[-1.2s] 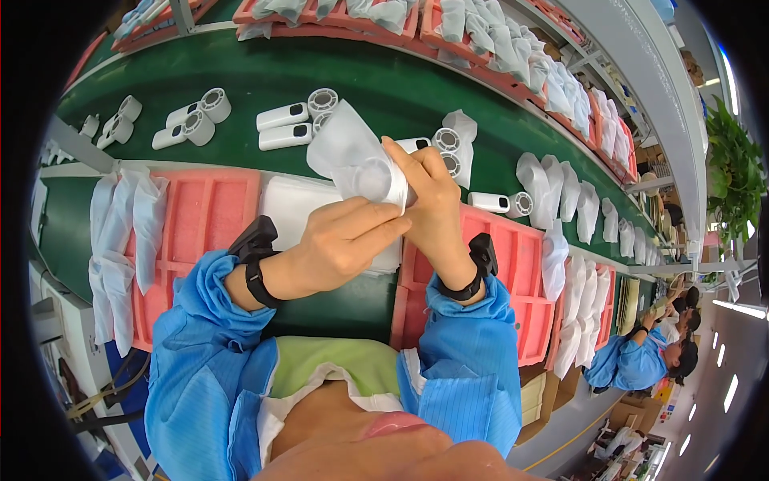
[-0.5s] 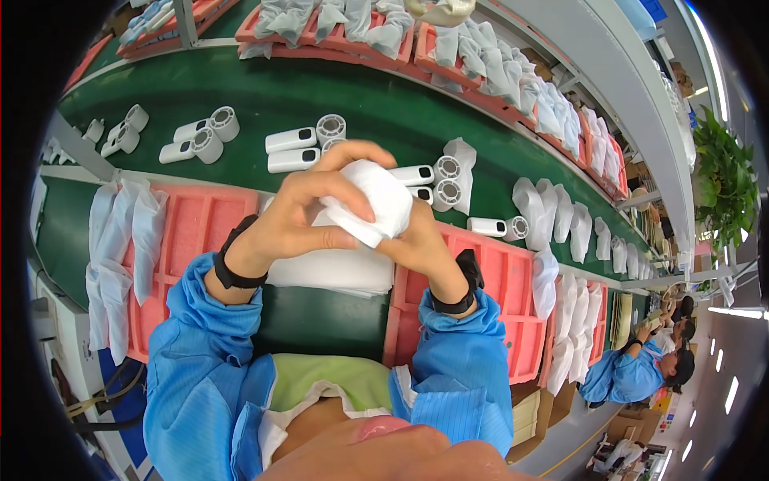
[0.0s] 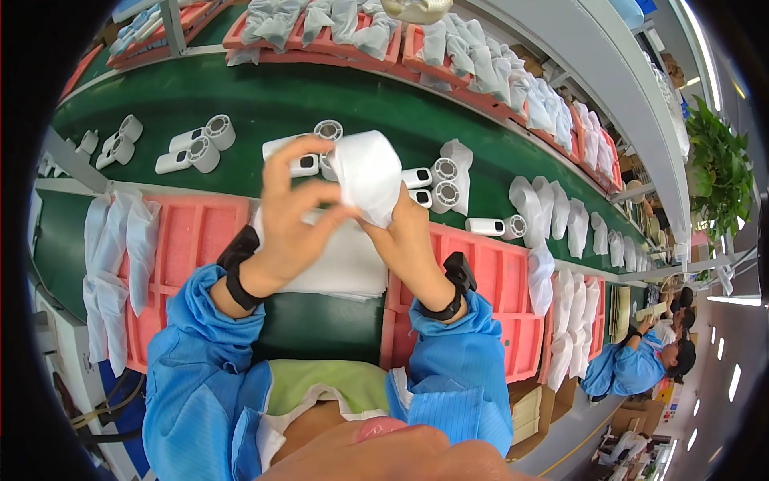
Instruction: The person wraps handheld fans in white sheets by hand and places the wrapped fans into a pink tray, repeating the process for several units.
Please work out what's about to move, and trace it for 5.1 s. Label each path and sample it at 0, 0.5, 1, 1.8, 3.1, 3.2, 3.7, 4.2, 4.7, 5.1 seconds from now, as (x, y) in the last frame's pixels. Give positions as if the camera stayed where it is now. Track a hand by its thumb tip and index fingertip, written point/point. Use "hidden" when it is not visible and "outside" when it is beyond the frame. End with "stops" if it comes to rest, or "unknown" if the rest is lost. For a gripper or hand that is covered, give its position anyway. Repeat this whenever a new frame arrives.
white handheld fan: (370, 180) (392, 137) (392, 158) stops
white wrapping sleeve: (368, 177) (389, 129) (391, 154) stops
white handheld fan: (496, 226) (496, 226) (490, 217) (323, 208) (346, 185) (338, 189) (340, 206) (431, 153) (406, 157) (406, 157)
white wrapping sleeve: hidden (317, 237) (340, 248) (301, 169) (339, 179) (333, 185) (343, 209) (432, 150) (408, 153) (408, 153)
white handheld fan: (428, 174) (428, 174) (428, 174) (428, 174) (428, 174) (428, 174) (428, 174) (428, 174) (447, 178) (256, 193)
white wrapping sleeve: hidden hidden hidden hidden hidden hidden (304, 240) (304, 240) (326, 249) (312, 237)
left hand: (347, 200)/(335, 181) (378, 241)/(374, 230) (359, 241)/(352, 235) (329, 185)/(331, 188) (352, 219)/(334, 180) (354, 224)/(338, 194) (319, 173)/(310, 163) (361, 253)/(353, 244) (352, 240)/(346, 236) (345, 203)/(336, 205)
right hand: (358, 219)/(372, 192) (385, 158)/(398, 153) (510, 230)/(511, 209) (350, 225)/(358, 173) (354, 206)/(363, 168) (351, 206)/(360, 171) (353, 220)/(350, 193) (435, 147)/(446, 141) (487, 180)/(490, 159) (436, 196)/(454, 158)

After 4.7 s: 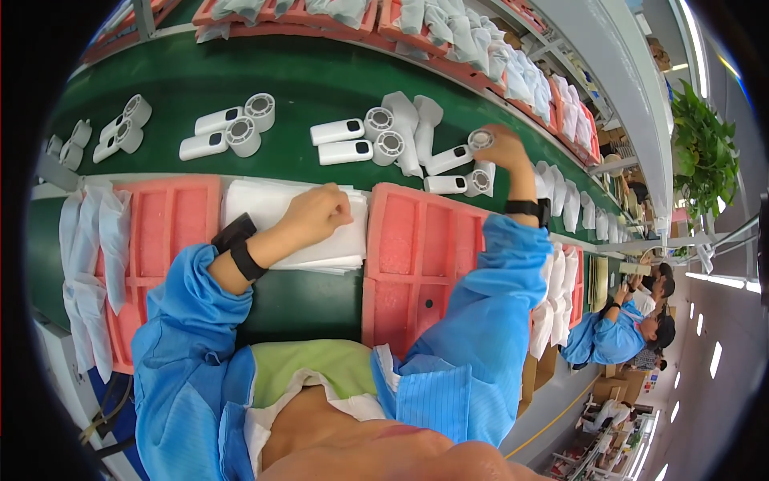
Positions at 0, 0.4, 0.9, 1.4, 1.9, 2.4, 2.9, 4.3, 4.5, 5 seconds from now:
white handheld fan: (460, 154) (386, 175) (319, 187) (349, 158) (340, 147) (331, 142) (352, 121) (340, 122) stops
white wrapping sleeve: (322, 228) (319, 218) (305, 151) (350, 153) (339, 143) (330, 138) (354, 116) (338, 118) stops
white handheld fan: (458, 184) (458, 184) (458, 184) (458, 184) (458, 184) (458, 184) (458, 184) (383, 166) (333, 170) (436, 164)
white wrapping sleeve: hidden hidden hidden hidden (294, 239) (294, 239) (294, 239) (290, 223) (269, 227) (303, 216)
left hand: (343, 217)/(337, 212) (341, 178)/(330, 181) (302, 146)/(303, 144) (335, 198)/(354, 151) (322, 186)/(315, 133) (318, 176)/(299, 163) (300, 134)/(289, 128) (333, 178)/(329, 184) (316, 157)/(313, 161) (330, 180)/(322, 178)
right hand: (476, 153)/(479, 132) (437, 170)/(455, 132) (328, 196)/(332, 129) (342, 168)/(379, 121) (342, 201)/(345, 157) (336, 181)/(353, 147) (340, 145)/(345, 132) (411, 180)/(426, 130) (360, 189)/(374, 137) (457, 189)/(488, 144)

